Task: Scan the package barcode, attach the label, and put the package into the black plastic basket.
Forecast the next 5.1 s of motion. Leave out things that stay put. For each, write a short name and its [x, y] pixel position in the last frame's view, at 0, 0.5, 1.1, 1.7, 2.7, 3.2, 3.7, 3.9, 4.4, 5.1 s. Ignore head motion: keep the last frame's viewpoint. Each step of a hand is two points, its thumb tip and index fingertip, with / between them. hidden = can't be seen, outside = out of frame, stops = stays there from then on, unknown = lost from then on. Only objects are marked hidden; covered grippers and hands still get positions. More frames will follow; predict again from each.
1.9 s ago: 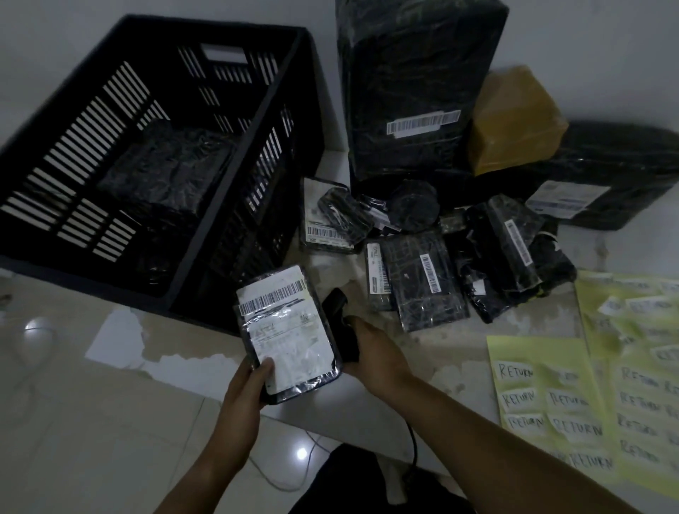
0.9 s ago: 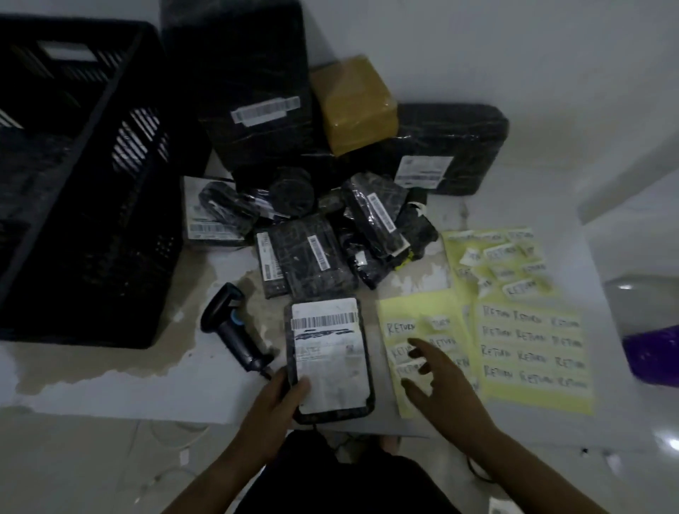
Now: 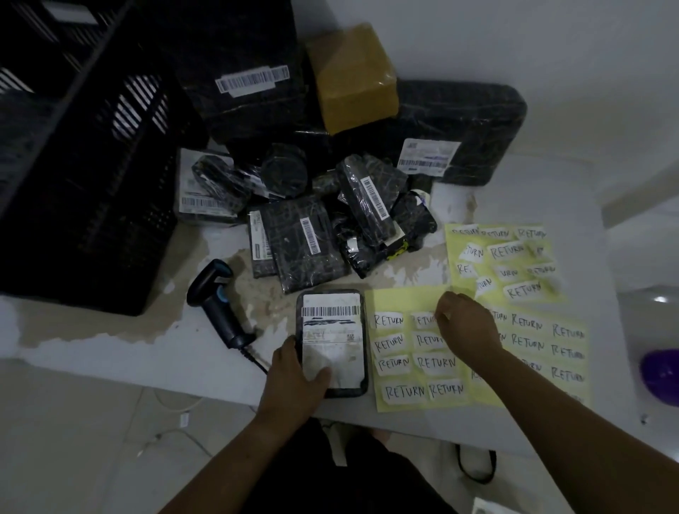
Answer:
flat black package with large white shipping label: [332, 343] [333, 343] [333, 343] [333, 343] [327, 350] [327, 349] [321, 326] [311, 283] [163, 179] [33, 159]
white RETURN sticker: [425, 320] [400, 319] [331, 333] [330, 336] [329, 344] [327, 343] [322, 319] [312, 271] [166, 160] [35, 157]
left hand: [327, 365]/[301, 332] [320, 331]/[313, 332] [320, 325]/[308, 338] [315, 331]/[301, 343] [317, 344]/[311, 322] [318, 331]/[310, 325] [291, 302]/[301, 307] [245, 255]/[263, 238] outside outside
right hand: [443, 312]/[445, 316] [409, 315]/[418, 319] [341, 332]/[345, 325] [344, 336]/[348, 330] [328, 346]/[353, 306] [332, 334]/[352, 313] [333, 323]/[336, 299] [327, 285]/[322, 267] [182, 182]/[169, 169] [36, 123]/outside

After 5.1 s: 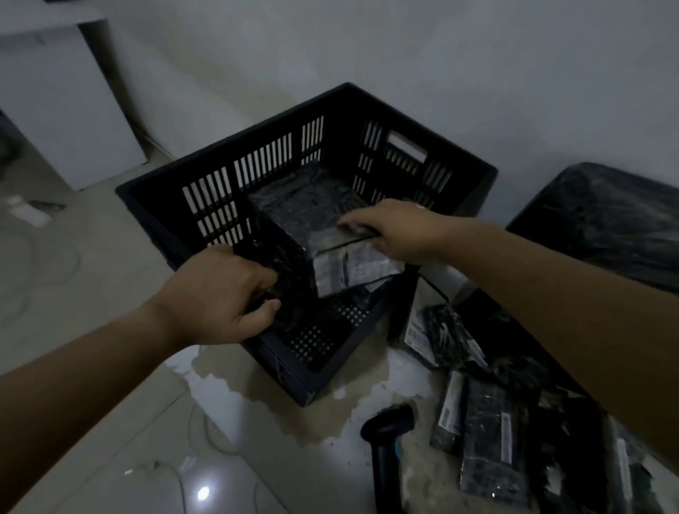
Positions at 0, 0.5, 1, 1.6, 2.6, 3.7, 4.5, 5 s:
flat black package with large white shipping label: [355, 262] [332, 322] [318, 323] [317, 320] hidden hidden hidden hidden
black handheld barcode scanner: [386, 456] [386, 456] [386, 456] [386, 456] [386, 456] [386, 453] outside outside
small black wrapped package: [454, 337] [454, 337] [454, 337] [454, 337] [457, 339] [423, 408] [461, 491] outside
white RETURN sticker: [359, 262] [335, 317] [321, 319] [321, 319] hidden hidden hidden hidden
left hand: [277, 295]/[245, 300] [272, 297]/[248, 298] [268, 301]/[245, 296] [267, 305]/[242, 304] [461, 343]/[450, 302] [403, 405]/[405, 376] [444, 495]/[449, 467] outside/[454, 487]
right hand: [378, 239]/[339, 221] [328, 287]/[302, 289] [315, 298]/[309, 300] [339, 268]/[315, 241] [466, 370]/[477, 352] [374, 484]/[402, 432] outside outside

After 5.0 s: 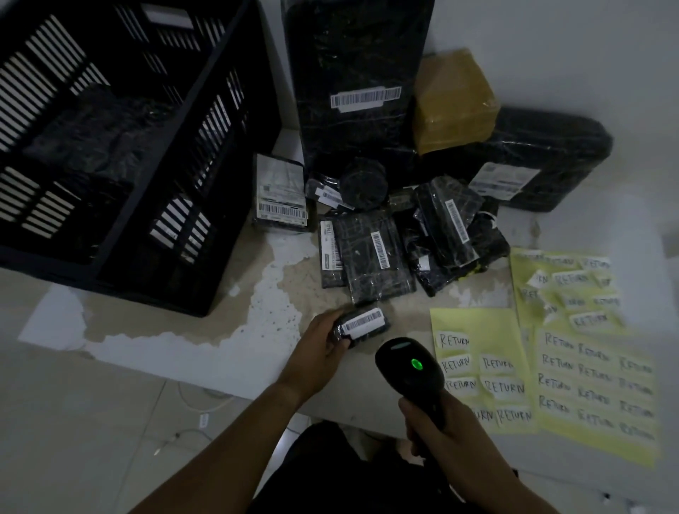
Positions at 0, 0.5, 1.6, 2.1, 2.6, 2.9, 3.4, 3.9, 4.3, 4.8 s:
black handheld barcode scanner: [418, 387] [408, 391] [352, 345] [355, 364] [375, 384] stops
small black wrapped package: [360, 325] [361, 325] [300, 297] [352, 318] [396, 319] [397, 314] [399, 310] [411, 308] [410, 308] [411, 317]
white RETURN sticker: [454, 341] [454, 341] [454, 341] [454, 341] [454, 341] [463, 333] [455, 332] [483, 303] [447, 319] [449, 328]
left hand: [345, 339]/[346, 307] [344, 338]/[344, 308] [280, 312]/[280, 294] [330, 330]/[331, 309] [375, 327]/[377, 298] [381, 321]/[386, 293] [396, 330]/[381, 295] [391, 293]/[397, 281] [404, 296]/[407, 283] [393, 289]/[411, 321]
right hand: [400, 400]/[409, 418] [390, 406]/[401, 424] [355, 382]/[359, 340] [350, 391]/[362, 338] [468, 341]/[470, 330] [472, 330]/[475, 330] [465, 336]/[470, 331] [486, 309]/[499, 319] [452, 317]/[467, 319] [456, 326]/[469, 330]

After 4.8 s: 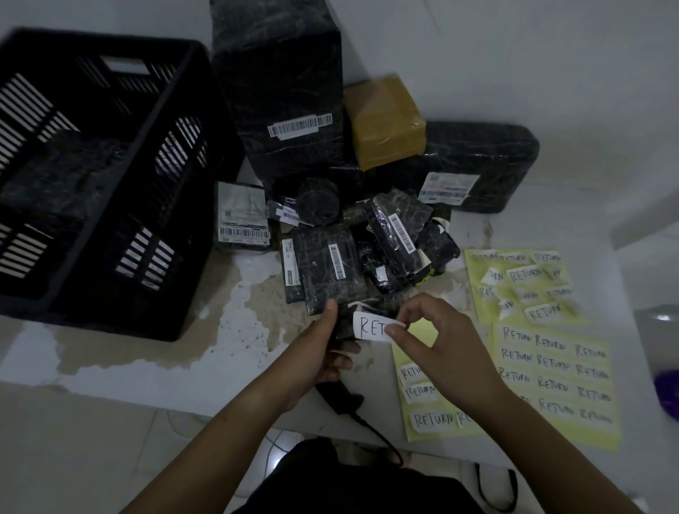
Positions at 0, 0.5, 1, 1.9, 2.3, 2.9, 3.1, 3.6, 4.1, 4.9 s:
small black wrapped package: [363, 322] [373, 324] [374, 326] [382, 315] [381, 309] [374, 299] [375, 269] [152, 159] [84, 217] [169, 199]
white RETURN sticker: [378, 327] [384, 326] [381, 325] [385, 318] [383, 313] [376, 300] [376, 269] [158, 155] [87, 223] [170, 197]
left hand: [336, 297]/[363, 327] [348, 329]/[371, 305] [369, 310]/[371, 304] [369, 301]/[377, 290] [366, 301]/[370, 287] [337, 277]/[352, 261] [250, 260]/[252, 242] [10, 265]/outside outside outside
right hand: [390, 326]/[401, 329] [395, 321]/[406, 322] [383, 325]/[396, 319] [402, 298]/[393, 284] [396, 298]/[389, 271] [407, 293]/[398, 265] [408, 267]/[399, 246] [187, 153]/[170, 147] [82, 199]/[72, 195] [139, 170]/[135, 172]

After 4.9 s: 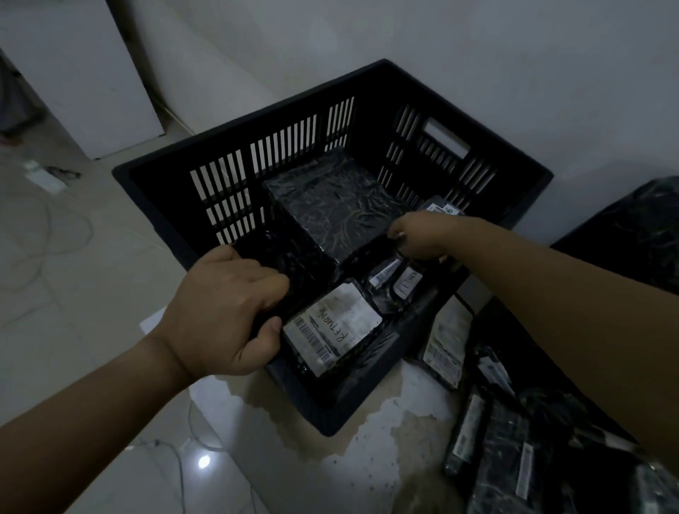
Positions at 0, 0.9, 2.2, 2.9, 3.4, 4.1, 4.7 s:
left hand: [278, 318]/[258, 314] [428, 503]/[464, 464] [392, 499]/[416, 449] [433, 508]/[474, 483] outside outside outside/[580, 499]
right hand: [405, 244]/[390, 233] outside outside outside outside outside outside

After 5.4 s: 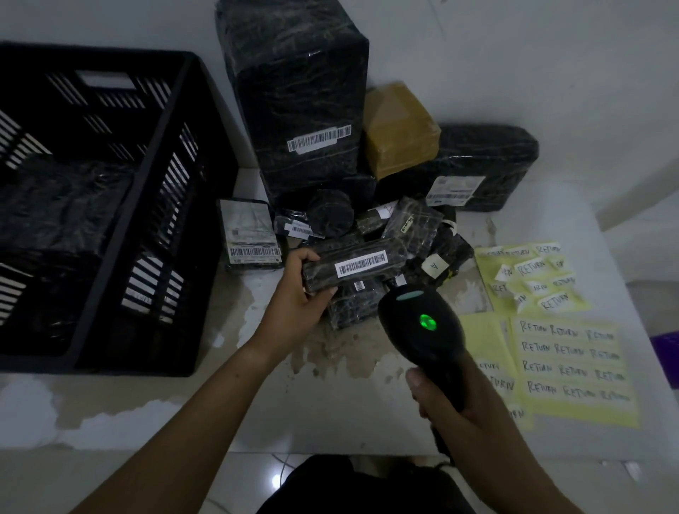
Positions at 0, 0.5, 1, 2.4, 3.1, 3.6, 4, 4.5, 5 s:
black handheld barcode scanner: [431, 348] [323, 354] [282, 345] [289, 355] stops
long narrow black wrapped package: [355, 265] [315, 265] [280, 277] [417, 346] [451, 350] [454, 345] [460, 346] [478, 364] [495, 369]
white RETURN sticker: [501, 383] [501, 383] [501, 383] [501, 383] [501, 383] [497, 381] [519, 360] [541, 360] [507, 368]
left hand: [334, 286]/[321, 261] [296, 285]/[283, 272] [251, 297]/[248, 288] [385, 363]/[381, 354] [418, 367]/[418, 359] [424, 366]/[419, 356] [430, 362]/[426, 354] [438, 340]/[436, 344] [471, 341]/[468, 350]
right hand: [408, 365]/[406, 362] [331, 386]/[332, 347] [292, 371]/[293, 329] [496, 366]/[499, 349] [514, 391]/[499, 368] [506, 377]/[485, 357] [521, 365]/[522, 369] [534, 354]/[539, 364] [496, 355]/[502, 357]

